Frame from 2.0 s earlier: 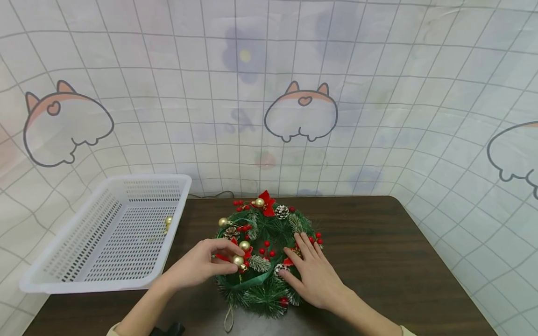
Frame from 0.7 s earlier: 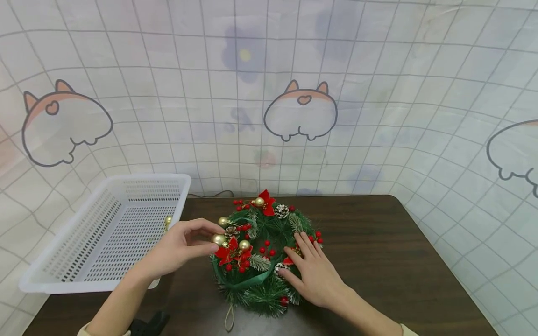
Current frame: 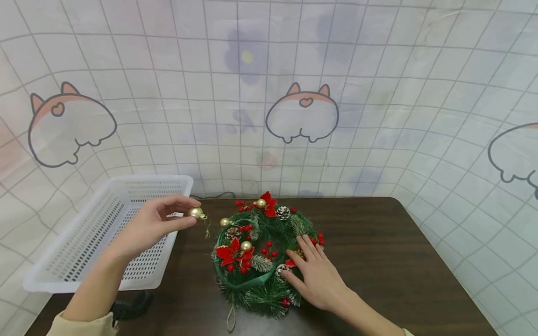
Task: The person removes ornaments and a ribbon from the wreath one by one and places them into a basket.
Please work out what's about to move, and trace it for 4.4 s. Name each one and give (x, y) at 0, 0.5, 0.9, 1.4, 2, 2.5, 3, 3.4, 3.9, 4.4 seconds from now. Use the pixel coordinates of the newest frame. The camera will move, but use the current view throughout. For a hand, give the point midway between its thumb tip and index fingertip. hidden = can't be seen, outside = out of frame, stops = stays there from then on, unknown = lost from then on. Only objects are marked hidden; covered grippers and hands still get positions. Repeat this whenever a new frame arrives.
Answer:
small gold ball ornament: (197, 214) (181, 196) (175, 192) (167, 188) (159, 185) (157, 192) (158, 201) (160, 204) (164, 208) (168, 212)
left hand: (199, 212) (185, 195) (181, 191) (174, 186) (166, 184) (164, 190) (164, 198) (167, 202) (171, 205) (175, 209)

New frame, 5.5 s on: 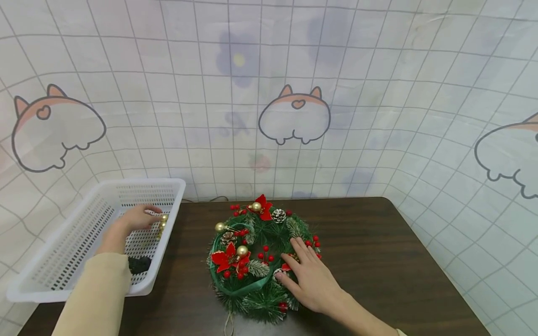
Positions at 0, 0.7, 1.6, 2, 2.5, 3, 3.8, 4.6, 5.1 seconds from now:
left hand: (166, 214) (178, 197) (217, 214) (230, 228) (242, 242) (246, 247) (240, 248) (245, 249) (250, 253)

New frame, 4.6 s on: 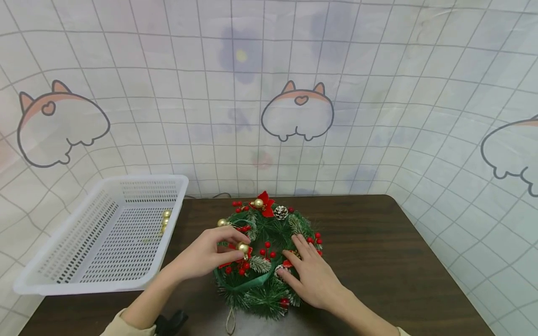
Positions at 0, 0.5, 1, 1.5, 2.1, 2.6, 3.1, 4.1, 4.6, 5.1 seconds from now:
small gold ball ornament: (243, 247) (248, 252) (251, 258) (251, 258) (259, 254) (248, 238) (224, 219) (169, 182) (152, 182) (147, 191)
left hand: (247, 246) (252, 250) (254, 255) (255, 255) (261, 250) (251, 235) (227, 218) (175, 181) (159, 181) (153, 189)

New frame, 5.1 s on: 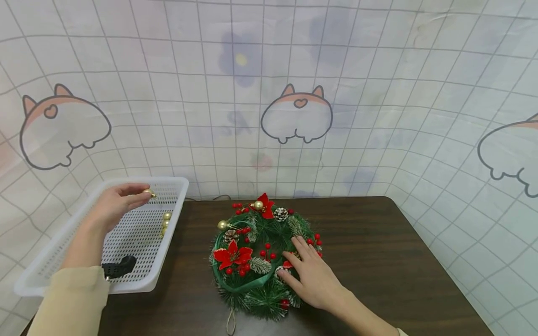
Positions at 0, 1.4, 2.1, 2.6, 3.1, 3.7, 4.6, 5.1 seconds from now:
small gold ball ornament: (148, 193) (158, 224) stops
left hand: (154, 191) (162, 222) (166, 220) (166, 212) (174, 201) (195, 199) (220, 217) (223, 218)

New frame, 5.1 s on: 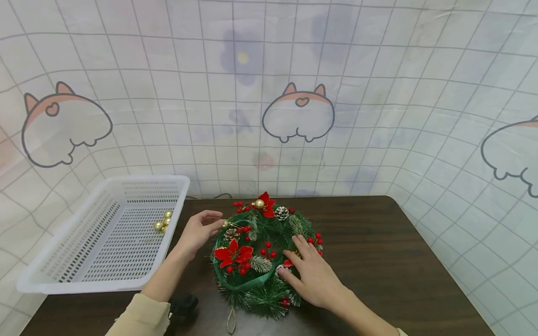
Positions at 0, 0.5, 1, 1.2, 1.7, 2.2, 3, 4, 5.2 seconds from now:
small gold ball ornament: (224, 223) (224, 221) (225, 221) (225, 221) (226, 223) (231, 226) (233, 216) (201, 187) (160, 186)
left hand: (224, 216) (227, 218) (228, 217) (228, 218) (230, 220) (235, 225) (237, 215) (206, 187) (165, 186)

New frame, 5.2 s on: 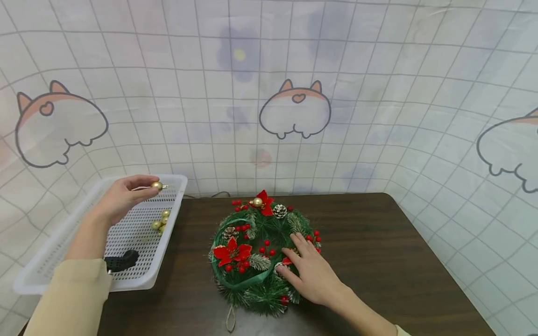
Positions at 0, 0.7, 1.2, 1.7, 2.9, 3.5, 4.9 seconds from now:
small gold ball ornament: (157, 186) (151, 201) (152, 209) (159, 213) stops
left hand: (162, 185) (157, 198) (159, 206) (165, 210) (163, 200) (185, 185) (238, 191)

